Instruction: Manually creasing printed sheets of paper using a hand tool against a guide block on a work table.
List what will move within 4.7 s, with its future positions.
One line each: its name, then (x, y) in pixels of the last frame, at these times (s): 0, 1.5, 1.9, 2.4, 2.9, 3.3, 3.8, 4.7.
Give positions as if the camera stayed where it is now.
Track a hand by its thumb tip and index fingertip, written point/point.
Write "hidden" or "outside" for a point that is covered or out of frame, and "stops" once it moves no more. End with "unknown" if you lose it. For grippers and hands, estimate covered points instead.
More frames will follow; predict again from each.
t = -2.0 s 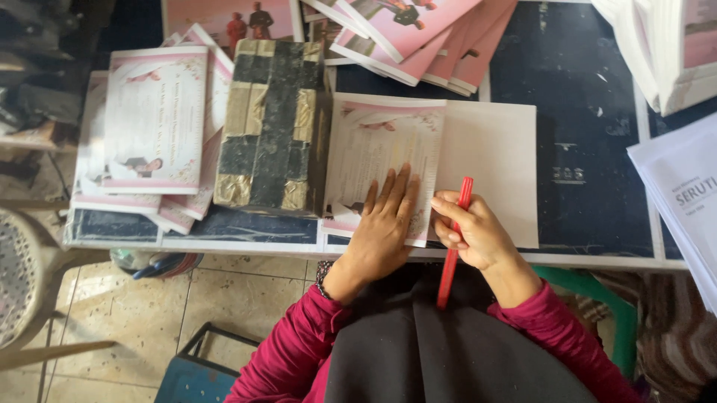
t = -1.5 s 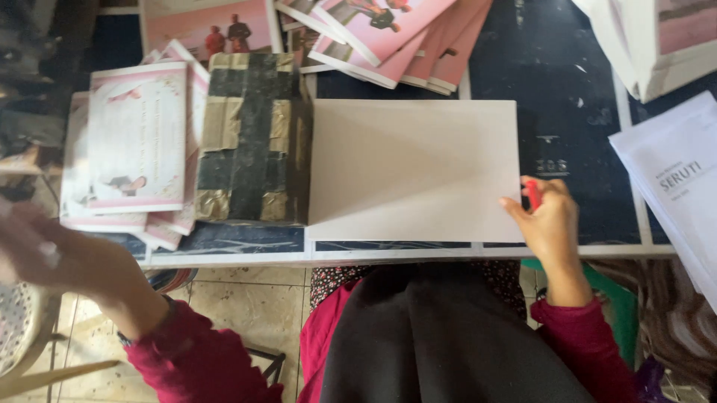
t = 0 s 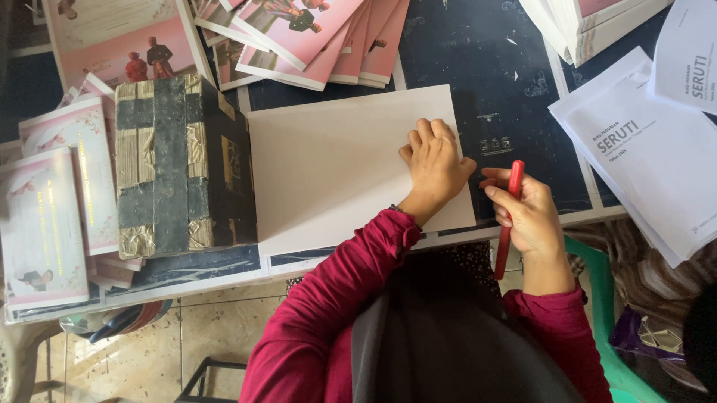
red creasing tool: (509, 219) (371, 195) (374, 196) (415, 217) (394, 123) (413, 224) (387, 231) (477, 191)
pink and white invitation sheet: (358, 170) (270, 178) (274, 178) (279, 169) (282, 172) (289, 176) (288, 184) (59, 191)
left hand: (464, 166)/(449, 141) (308, 181)/(306, 142) (314, 170)/(311, 136) (341, 168)/(330, 134) (328, 169)/(326, 136) (326, 173)/(322, 138) (373, 248)/(330, 182) (101, 239)/(86, 200)
right hand: (483, 191)/(486, 172) (324, 208)/(316, 164) (327, 198)/(315, 162) (371, 223)/(346, 212) (357, 120)/(332, 116) (374, 218)/(354, 218) (357, 204)/(357, 189) (450, 201)/(470, 196)

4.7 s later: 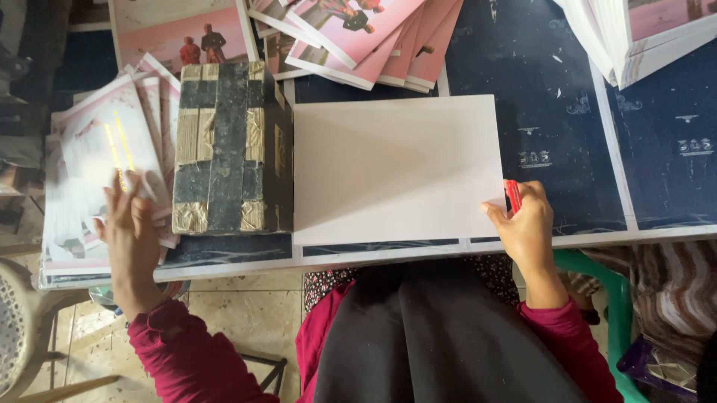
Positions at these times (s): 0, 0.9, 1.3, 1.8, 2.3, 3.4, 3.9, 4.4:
red creasing tool: (514, 201) (538, 223) (531, 219) (531, 225) (529, 224) (521, 195) stops
pink and white invitation sheet: (110, 162) outside outside outside outside hidden hidden hidden
bunch of folded pink invitations: (123, 162) (123, 162) (123, 162) (123, 162) (119, 162) hidden hidden outside
left hand: (146, 212)/(137, 174) (504, 186)/(492, 161) (481, 224)/(487, 185) (187, 211)/(109, 166) (146, 200)/(127, 163) unknown
right hand: (485, 209)/(506, 206) (539, 187)/(530, 179) (506, 204)/(510, 189) (492, 203)/(504, 185) (491, 206)/(505, 187) (491, 207)/(507, 184) (492, 209)/(506, 186) (493, 205)/(509, 195)

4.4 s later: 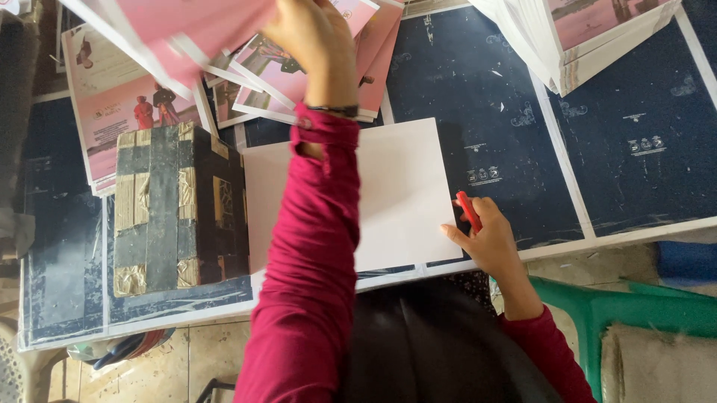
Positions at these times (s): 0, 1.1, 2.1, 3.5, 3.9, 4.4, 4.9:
red creasing tool: (470, 215) (470, 215) (493, 249) (501, 255) stops
bunch of folded pink invitations: (179, 28) (270, 57) (267, 70) stops
left hand: outside/(281, 13) (330, 113)/(338, 84) (457, 227)/(452, 201) (453, 208)/(438, 181) (448, 210)/(438, 179) (454, 207)/(445, 169) (447, 202)/(452, 197)
right hand: (445, 227)/(462, 214) (443, 226)/(460, 217) (470, 225)/(466, 213) (490, 213)/(471, 220) stops

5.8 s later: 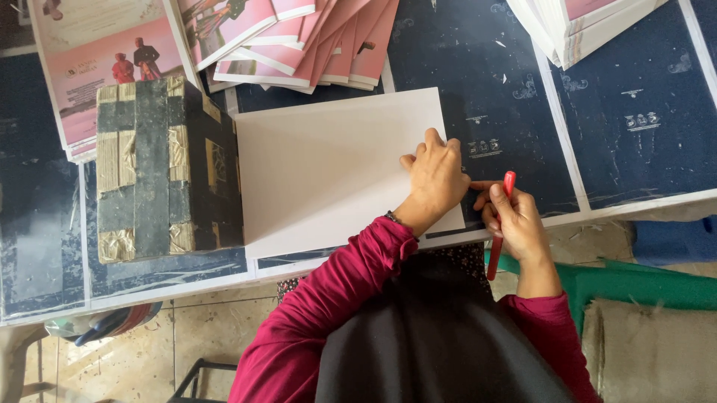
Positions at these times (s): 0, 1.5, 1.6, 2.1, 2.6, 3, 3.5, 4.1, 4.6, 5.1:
red creasing tool: (501, 224) (502, 227) (502, 227) (501, 227) (423, 180) (353, 192) (359, 189) (398, 224) (370, 161) (381, 226)
pink and white invitation sheet: (345, 174) (345, 174) (345, 174) (349, 170) (349, 157) (291, 175) (289, 177) (299, 177) stops
left hand: (454, 182)/(452, 157) (465, 177)/(460, 146) (467, 177)/(464, 140) (458, 171)/(460, 151) (324, 175)/(341, 149) (272, 213)/(262, 177) (311, 165)/(301, 143) (322, 172)/(314, 138) (314, 179)/(311, 141) (312, 170)/(307, 148)
right hand: (494, 182)/(473, 186) (499, 181)/(475, 191) (499, 179)/(475, 195) (497, 181)/(475, 186) (394, 189)/(397, 153) (292, 202)/(290, 164) (303, 196)/(297, 173) (360, 225)/(337, 220) (321, 147)/(329, 150) (342, 205)/(354, 187)

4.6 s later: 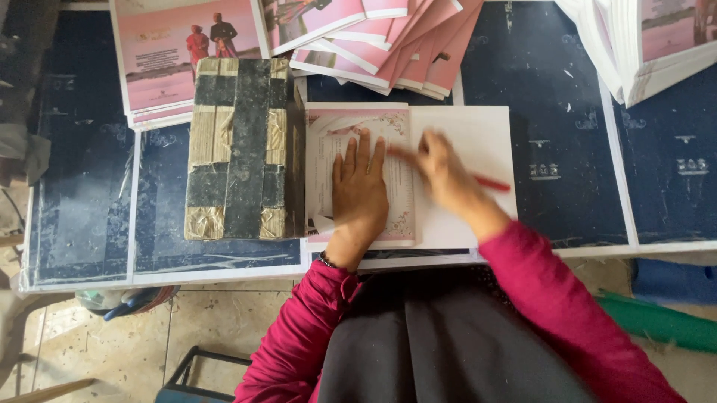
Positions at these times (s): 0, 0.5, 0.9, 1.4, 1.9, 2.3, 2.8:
red creasing tool: (454, 170) (444, 234) (506, 211) (668, 97) (628, 202) (549, 201) (572, 195)
pink and white invitation sheet: (360, 177) (356, 177) (426, 147) (551, 28) (512, 40) stops
pink and white invitation sheet: (470, 162) (470, 162) (470, 162) (470, 162) (470, 162) (411, 176) (402, 175)
left hand: (377, 179)/(383, 142) (380, 171)/(376, 148) (410, 173)/(411, 156) (528, 184)/(509, 160) (510, 180)/(508, 159) (459, 164)/(479, 138) (480, 167)/(489, 142)
right hand: (414, 150)/(406, 153) (410, 208)/(419, 192) (486, 181)/(488, 182) (669, 29)/(666, 39) (606, 165)/(597, 160) (514, 177)/(514, 164) (542, 162)/(542, 149)

